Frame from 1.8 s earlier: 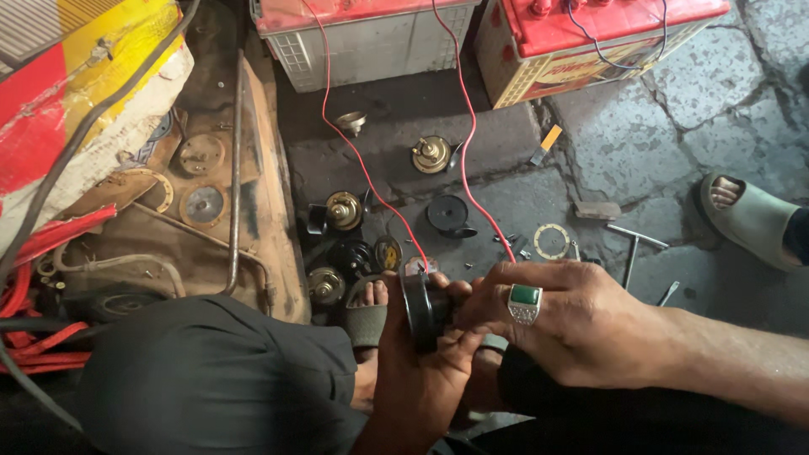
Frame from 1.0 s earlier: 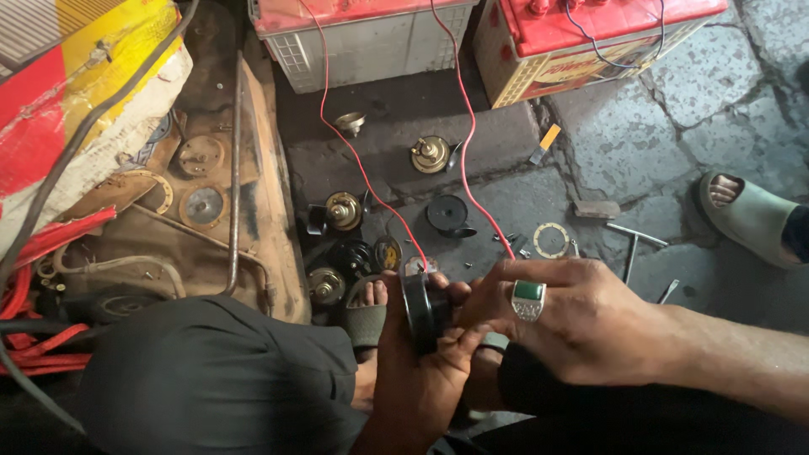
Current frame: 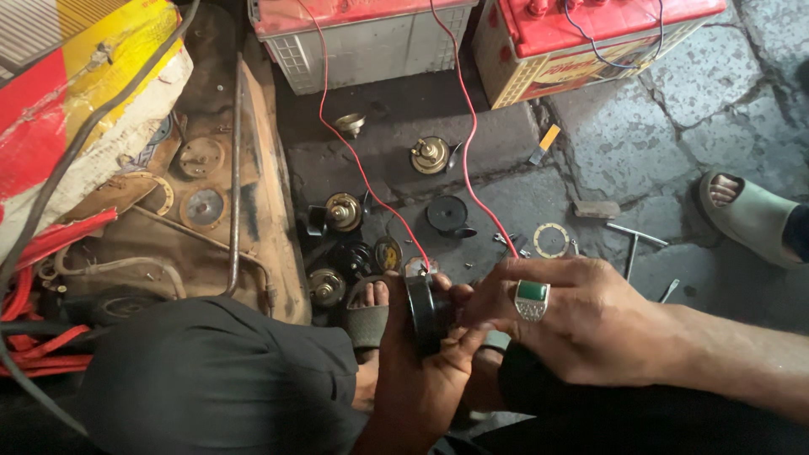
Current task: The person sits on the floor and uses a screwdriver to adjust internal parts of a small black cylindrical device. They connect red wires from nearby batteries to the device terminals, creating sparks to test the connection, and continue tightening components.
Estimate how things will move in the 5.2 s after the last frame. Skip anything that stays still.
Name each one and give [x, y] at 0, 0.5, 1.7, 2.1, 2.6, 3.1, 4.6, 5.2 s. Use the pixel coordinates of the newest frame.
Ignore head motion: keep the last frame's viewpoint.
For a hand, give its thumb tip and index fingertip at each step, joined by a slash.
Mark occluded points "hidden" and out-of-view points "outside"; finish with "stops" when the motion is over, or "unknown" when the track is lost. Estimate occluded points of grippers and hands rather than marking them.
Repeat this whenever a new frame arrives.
black cylindrical horn: [427, 313] [417, 318] [460, 349] [462, 351] [464, 351] [465, 349] hidden hidden
thick red wire: [356, 161] [335, 163] [334, 165] [337, 168] [340, 168] [341, 167] [314, 215] [320, 229]
thin red wire: [473, 133] [479, 129] [478, 124] [476, 126] [476, 126] [477, 125] [448, 152] [448, 152]
left hand: [394, 290]/[430, 285] [368, 283]/[420, 280] [444, 309]/[465, 309] [446, 310]/[465, 316] [449, 307]/[469, 315] [450, 308]/[472, 313] [384, 322]/[384, 302] [362, 335]/[358, 327]
right hand: [503, 330]/[485, 315] [510, 313]/[500, 303] [504, 293]/[508, 285] [505, 293]/[511, 289] [505, 298]/[510, 291] [505, 299]/[508, 291] [572, 303]/[572, 300] [589, 333]/[592, 333]

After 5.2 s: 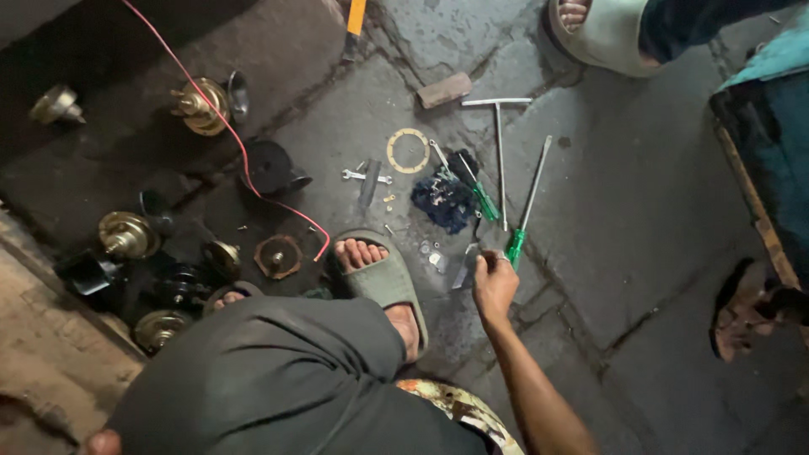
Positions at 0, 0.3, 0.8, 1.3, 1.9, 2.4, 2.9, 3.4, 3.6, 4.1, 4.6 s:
black cylindrical horn: hidden hidden [273, 440] outside outside outside outside outside outside outside outside
thick red wire: [29, 345] [50, 345] [81, 345] outside outside outside outside outside outside outside outside
left hand: [211, 417]/[208, 402] [200, 404]/[198, 391] [214, 387]/[218, 373] outside outside outside outside outside outside outside unknown
right hand: [481, 257]/[484, 253] [485, 239]/[500, 236] [512, 293]/[502, 280] outside [446, 443]/[443, 421] outside outside outside outside outside outside

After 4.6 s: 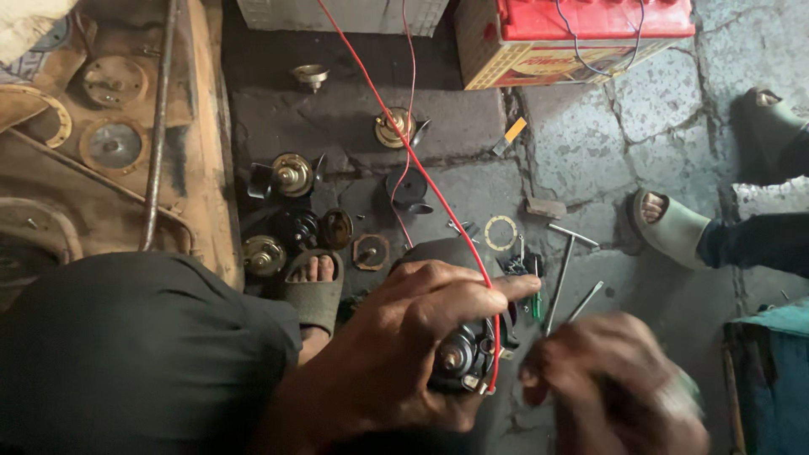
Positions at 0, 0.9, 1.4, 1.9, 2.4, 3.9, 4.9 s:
black cylindrical horn: [461, 350] [439, 351] [461, 359] [453, 361] [462, 364] [466, 351] [467, 351]
thick red wire: [421, 171] [420, 160] [351, 140] [377, 145] [364, 133] [385, 141] [357, 126]
left hand: [490, 359]/[493, 300] [481, 390]/[436, 313] [484, 395]/[484, 311] [471, 393]/[476, 301] [480, 403]/[488, 319] [478, 392]/[495, 281] [487, 371]/[484, 272]
right hand: [544, 352]/[541, 328] [551, 313]/[553, 307] [510, 350]/[515, 335] [488, 342]/[499, 327] [505, 324]/[516, 306] [511, 345]/[531, 352] [491, 322]/[509, 305]

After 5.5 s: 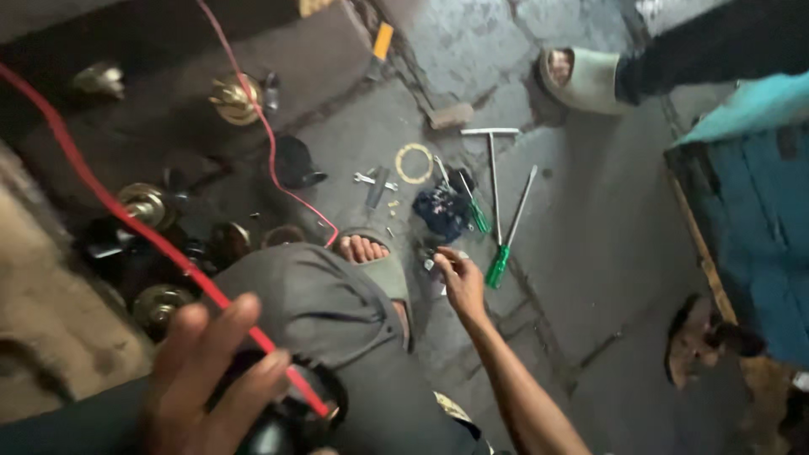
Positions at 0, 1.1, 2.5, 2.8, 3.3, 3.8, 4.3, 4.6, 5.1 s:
black cylindrical horn: [288, 411] outside outside outside outside outside outside outside [206, 433]
thick red wire: [145, 234] [79, 245] [96, 270] [99, 265] [91, 271] [52, 279] outside outside outside
flat metal blade: hidden [598, 315] [483, 437] [488, 441] [492, 448] [528, 439] [481, 422] [451, 351] [431, 353]
left hand: [294, 391]/[277, 363] outside/[300, 380] outside/[308, 382] outside/[313, 391] outside/[313, 402] outside/[260, 452] unknown
right hand: [443, 259]/[443, 255] [502, 328]/[517, 311] [411, 424]/[460, 440] [420, 417]/[462, 430] [431, 436]/[478, 450] [417, 453]/outside [326, 445]/[349, 439] [348, 404]/[329, 374] [309, 419]/[302, 410]

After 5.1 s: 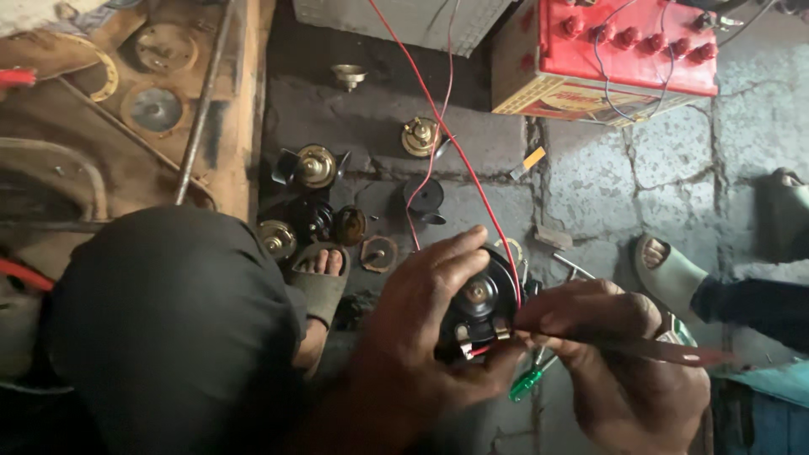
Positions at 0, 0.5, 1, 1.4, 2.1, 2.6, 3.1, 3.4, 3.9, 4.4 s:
black cylindrical horn: [480, 303] [496, 303] [508, 303] [501, 299] [505, 351] hidden hidden hidden [506, 336] [478, 342]
thick red wire: [453, 142] [462, 144] [461, 131] [458, 128] [493, 168] [461, 176] [450, 132] [418, 86] [456, 144] [425, 137]
flat metal blade: [626, 345] [630, 353] [635, 345] [627, 341] [513, 363] [487, 367] stops
brown sandpaper piece: [552, 236] [552, 236] [552, 236] [552, 236] [552, 236] [552, 236] [552, 236] [543, 231] [576, 270] [584, 387]
left hand: [514, 344]/[478, 259] [538, 340]/[516, 256] [544, 330]/[522, 254] [538, 333]/[522, 249] [510, 366]/[517, 295] [502, 347]/[507, 290] [486, 334]/[484, 286] [488, 327]/[483, 283] [520, 340]/[504, 302] [539, 391]/[461, 280]
right hand: [544, 333]/[553, 322] [549, 332]/[562, 318] [556, 332]/[569, 319] [556, 322]/[571, 308] [494, 374]/[499, 377] [542, 290]/[544, 290] [534, 255]/[538, 248] [538, 241]/[551, 225] [612, 247]/[603, 247] [644, 378]/[611, 355]

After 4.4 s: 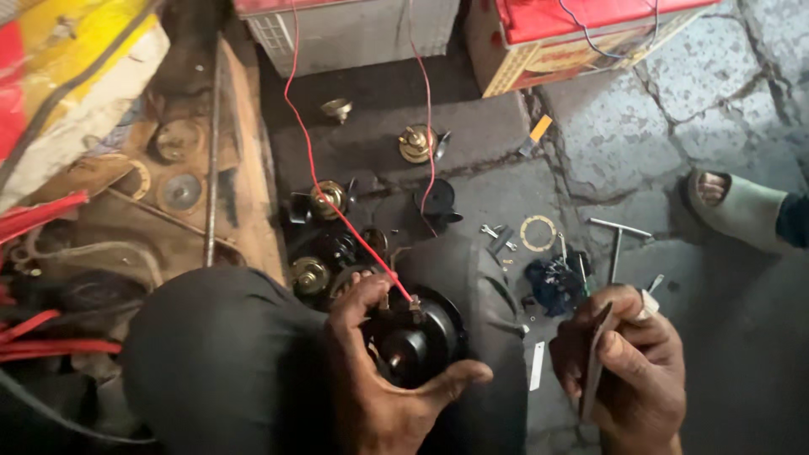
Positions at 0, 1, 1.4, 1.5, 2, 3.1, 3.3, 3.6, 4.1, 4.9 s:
black cylindrical horn: [415, 336] [506, 385] [557, 351] [547, 348] [585, 354] [503, 333] [500, 326] stops
thick red wire: [312, 171] [378, 200] [417, 206] [411, 200] [438, 175] [362, 169] [358, 173] stops
brown sandpaper piece: [595, 358] [607, 365] [593, 385] [588, 391] [570, 383] [537, 388] [537, 377] [537, 373] [543, 376] [551, 380]
left hand: [492, 372]/[383, 284] [542, 425]/[491, 342] [552, 445]/[519, 328] [521, 425]/[505, 327] [540, 432]/[673, 381] [506, 380]/[508, 267] [496, 373]/[498, 262] [499, 347]/[488, 256] [497, 359]/[482, 258] [494, 356]/[486, 257]
right hand: [619, 338]/[590, 320] [643, 346]/[626, 323] [627, 366]/[608, 345] [623, 373]/[597, 352] [608, 353]/[579, 333] [522, 380]/[542, 367] [519, 373]/[535, 365] [522, 365]/[538, 354] [525, 371]/[541, 357] [532, 365]/[553, 351]

